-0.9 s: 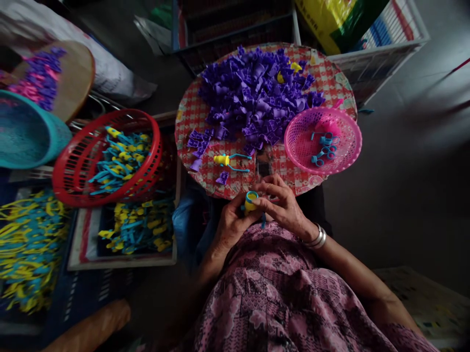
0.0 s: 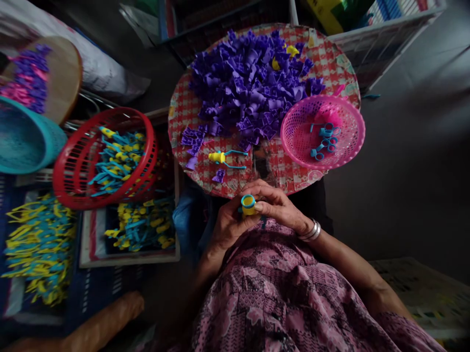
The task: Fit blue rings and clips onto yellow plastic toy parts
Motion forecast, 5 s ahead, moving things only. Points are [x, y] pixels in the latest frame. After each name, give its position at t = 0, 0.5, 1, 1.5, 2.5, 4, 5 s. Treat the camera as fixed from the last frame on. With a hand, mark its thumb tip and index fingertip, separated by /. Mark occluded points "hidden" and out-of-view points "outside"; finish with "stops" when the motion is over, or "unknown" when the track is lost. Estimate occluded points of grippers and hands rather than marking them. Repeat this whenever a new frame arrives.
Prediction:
yellow toy part with blue legs: [248, 208] [248, 208] [242, 201] [247, 203] [249, 209] [260, 213] [259, 216]
small blue plastic ring: [248, 200] [241, 205] [245, 195] [251, 197] [251, 202] [265, 210] [260, 208]
left hand: [262, 214]/[258, 201] [255, 213]/[250, 199] [252, 203]/[244, 194] [255, 203]/[248, 193] [262, 214]/[259, 199] [269, 216]/[266, 204] [270, 220]/[267, 205]
right hand: [252, 208]/[241, 201] [256, 205]/[242, 193] [246, 204]/[247, 187] [246, 202]/[249, 195] [249, 213]/[240, 201] [256, 182]/[245, 191] [269, 187]/[250, 194]

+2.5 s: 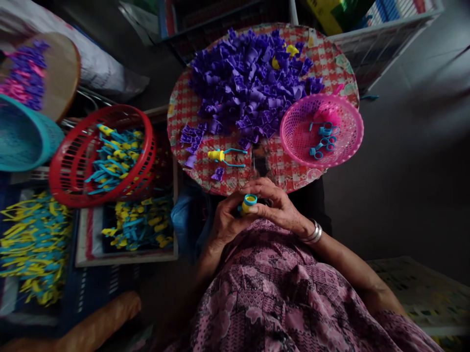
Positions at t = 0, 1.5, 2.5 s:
yellow toy part with blue legs: [248, 206] [259, 210] [258, 213]
small blue plastic ring: [250, 199] [264, 207] [259, 205]
left hand: [261, 211]/[258, 196] [268, 214]/[265, 201] [269, 217]/[266, 202]
right hand: [248, 209]/[239, 198] [255, 179]/[244, 189] [268, 184]/[249, 191]

